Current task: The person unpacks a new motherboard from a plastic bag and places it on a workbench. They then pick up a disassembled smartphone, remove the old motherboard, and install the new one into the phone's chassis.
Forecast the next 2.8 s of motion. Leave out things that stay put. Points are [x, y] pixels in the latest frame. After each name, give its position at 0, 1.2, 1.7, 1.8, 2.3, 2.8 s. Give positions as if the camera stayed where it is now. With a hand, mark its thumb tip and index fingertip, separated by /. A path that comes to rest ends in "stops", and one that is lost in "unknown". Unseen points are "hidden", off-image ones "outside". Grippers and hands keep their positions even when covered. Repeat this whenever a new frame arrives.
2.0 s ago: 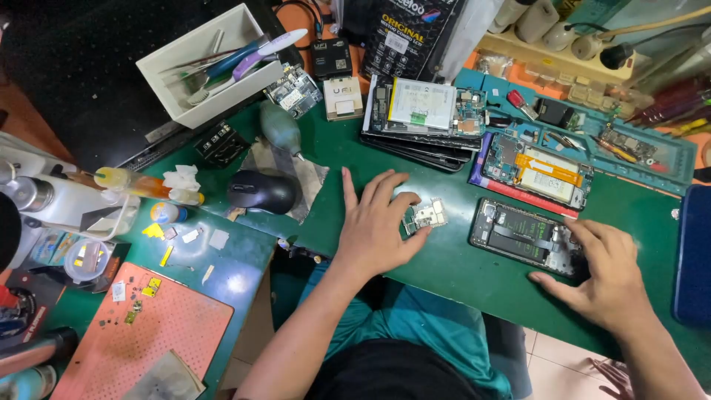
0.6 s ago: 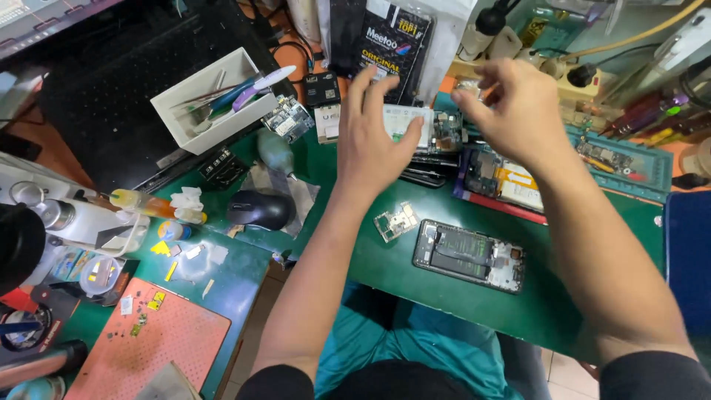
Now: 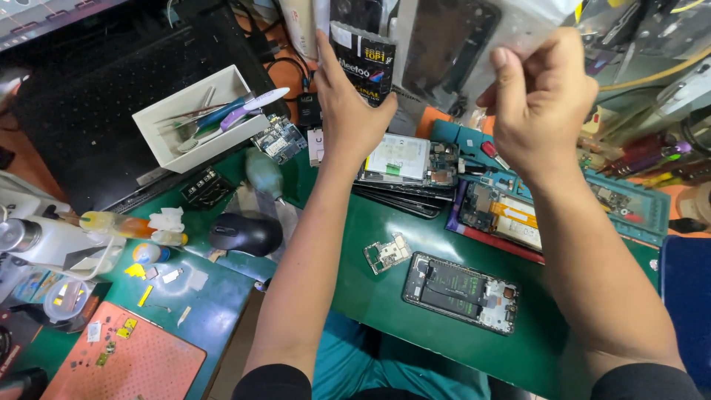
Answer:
white plastic bag with handwritten label: [478, 50] [535, 165] [477, 224] [476, 227] [461, 222] [460, 220]
black Meetoo pouch: [363, 67] [402, 89] stops
left hand: [391, 94]/[316, 32] [491, 230]/[484, 207] [489, 262]/[505, 279] [483, 264]/[497, 281] [454, 269]/[473, 288] [461, 269]/[474, 293]
right hand: [504, 47]/[521, 56] [604, 176]/[601, 156] [569, 221]/[560, 219] [567, 220]/[575, 238] [552, 215]/[560, 234] [554, 211]/[558, 229]

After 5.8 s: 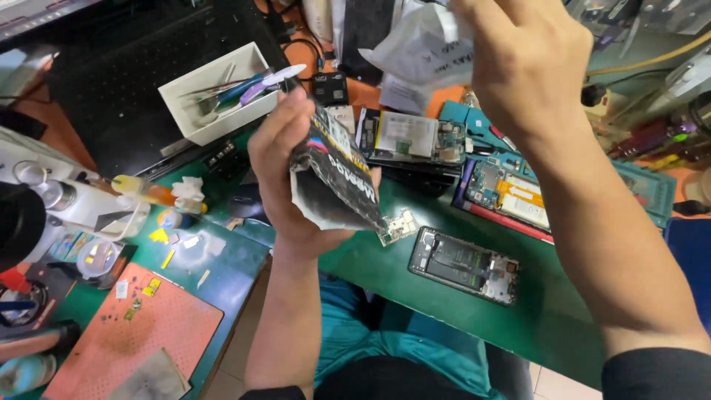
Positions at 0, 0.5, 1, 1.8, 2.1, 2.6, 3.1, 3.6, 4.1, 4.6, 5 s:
white plastic bag with handwritten label: [424, 50] [417, 73] [411, 96] [411, 96] [411, 96] [411, 96] [411, 96] [411, 96] [411, 96] hidden hidden
black Meetoo pouch: [333, 172] [354, 216] [408, 236] [366, 214] [368, 248] [398, 218] [369, 223] [372, 226] [408, 233] [457, 226] [472, 223]
dark phone back cover: hidden hidden hidden hidden hidden [475, 227] [461, 234] [469, 234] [485, 244] [503, 262] [503, 262]
left hand: [377, 169]/[308, 119] [375, 234]/[347, 172] [400, 265]/[429, 195] [373, 236]/[348, 175] [366, 249]/[355, 195] [366, 246]/[400, 180] [342, 253]/[373, 188] [346, 229]/[375, 192] [376, 237]/[401, 194] [414, 232]/[458, 184] [440, 227]/[471, 185]

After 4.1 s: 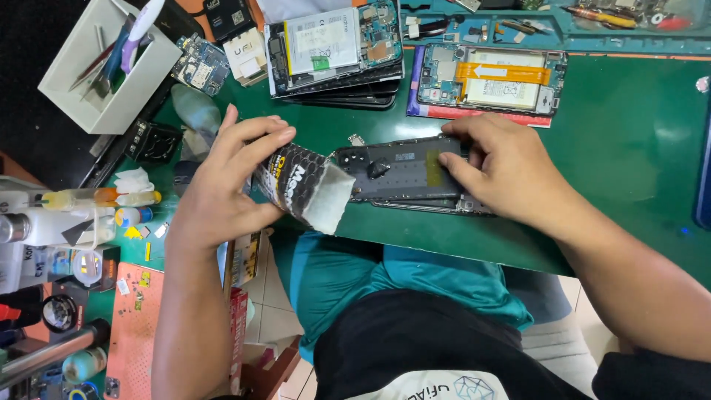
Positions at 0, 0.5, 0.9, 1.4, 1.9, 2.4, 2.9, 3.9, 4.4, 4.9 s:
black Meetoo pouch: [300, 183] [372, 153] [391, 143] [373, 158] [315, 171] [320, 211] [359, 161] [294, 112] [281, 131] [258, 142]
dark phone back cover: [402, 169] [388, 199] [388, 199] [388, 199] [388, 199] [388, 199] [388, 199] [388, 199] [362, 185] [350, 191]
left hand: [292, 190]/[290, 135] [336, 171]/[368, 97] [364, 157]/[384, 93] [338, 169]/[383, 101] [269, 169]/[313, 112] [293, 167]/[308, 147] [340, 161]/[371, 112] [321, 163]/[260, 43] [307, 162]/[226, 90] [298, 166]/[234, 155]
right hand: [447, 160]/[446, 131] [427, 151]/[407, 135] [430, 142]/[406, 128] [415, 160]/[414, 157] [450, 157]/[448, 159] [444, 157]/[442, 160] [429, 162]/[424, 133] [457, 144]/[451, 102] [422, 196]/[407, 133] [416, 208]/[402, 140]

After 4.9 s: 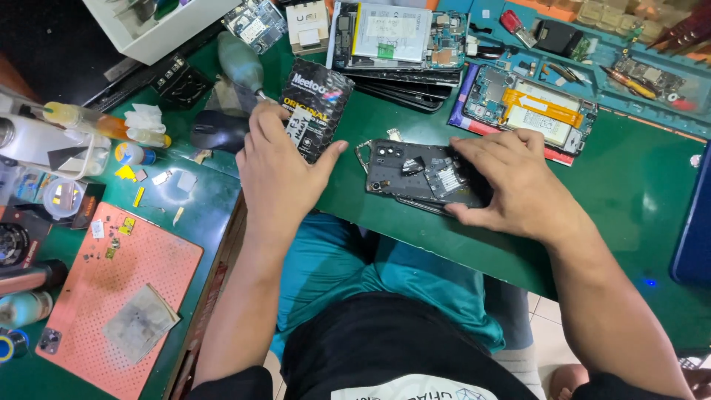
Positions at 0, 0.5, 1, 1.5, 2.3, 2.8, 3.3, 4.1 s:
black Meetoo pouch: [313, 111] [285, 132] [298, 94] [331, 82] [336, 86] [332, 90] [335, 97] [325, 114]
dark phone back cover: [428, 174] [371, 140] [303, 129] [331, 123] [325, 130] [337, 131] [329, 139] [307, 144]
small black motherboard cover plate: [447, 178] [416, 149] [317, 131] [330, 124] stops
phone chassis with black battery: [442, 208] [442, 208] [442, 208] [454, 191] [465, 203] [448, 204] [447, 205] [447, 199]
left hand: [344, 146]/[286, 118] [323, 185]/[267, 120] [325, 164]/[292, 127] [341, 158]/[309, 104] [379, 163]/[365, 136] [379, 156]/[363, 123] [358, 153]/[319, 112] [382, 171]/[366, 146]
right hand: [449, 213]/[454, 145] [420, 184]/[418, 112] [362, 158]/[334, 104] [488, 238]/[497, 163] [501, 248]/[503, 174] [485, 245]/[484, 175] [486, 246]/[483, 176] [482, 233]/[484, 169]

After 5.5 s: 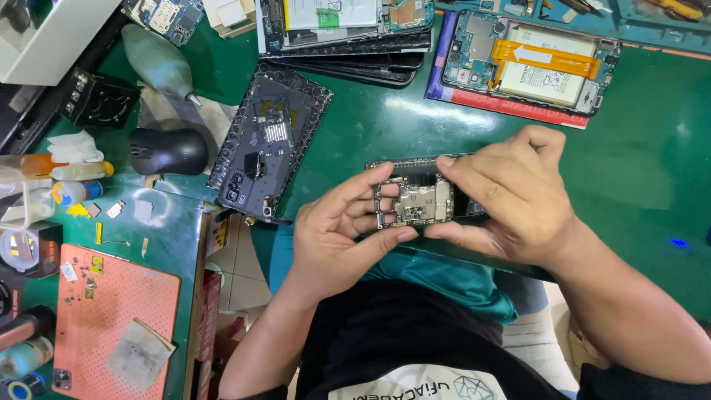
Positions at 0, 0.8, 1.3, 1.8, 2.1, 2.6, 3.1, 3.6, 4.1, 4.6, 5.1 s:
phone motherboard with silver shields: [414, 202] [423, 215] [425, 215] [415, 222] [395, 221] [398, 216] [398, 215] [397, 217] [398, 217] [375, 200] [488, 155]
left hand: [409, 237]/[386, 169] [389, 235]/[397, 245] [379, 219]/[379, 214] [423, 266]/[393, 199] [406, 260]/[373, 198] [408, 257]/[372, 188] [409, 257]/[375, 190] [409, 260]/[375, 190] [407, 262]/[373, 193] [382, 233]/[345, 172] [469, 225]/[429, 126]
right hand: [424, 227]/[443, 164] [454, 223]/[458, 226] [455, 227]/[458, 227] [446, 240]/[445, 246] [439, 249]/[434, 241] [441, 247]/[436, 241] [441, 241]/[435, 237] [440, 241]/[436, 240] [438, 240]/[435, 241] [602, 188]/[577, 166] [530, 171]/[534, 163]

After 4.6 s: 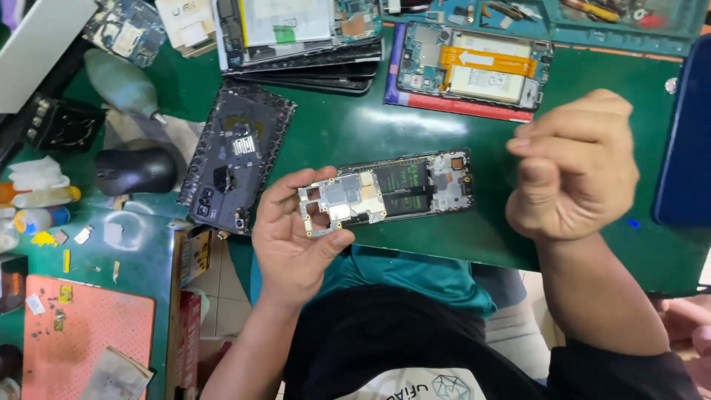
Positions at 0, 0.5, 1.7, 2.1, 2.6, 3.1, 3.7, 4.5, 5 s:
phone motherboard with silver shields: [342, 201] [446, 146] [519, 102] [460, 112] [430, 140] [457, 128] [447, 134] [438, 166] [435, 168]
phone chassis with black battery: [407, 187] [407, 187] [398, 183] [345, 192] [340, 165] [342, 153] [306, 157] [364, 213] [363, 216]
left hand: [348, 232]/[309, 176] [428, 216]/[383, 126] [401, 234]/[369, 171] [369, 229]/[314, 176] [342, 205]/[312, 177] [300, 148]/[313, 170] [291, 168]/[277, 162] [369, 228]/[367, 204] [366, 229]/[356, 197]
right hand: [534, 167]/[515, 152] [475, 159]/[476, 151] [549, 125]/[561, 122] [482, 122]/[496, 121] [453, 140]/[450, 136] [475, 131]/[476, 135] [470, 137]/[476, 123] [457, 188]/[474, 184] [455, 184]/[467, 190]

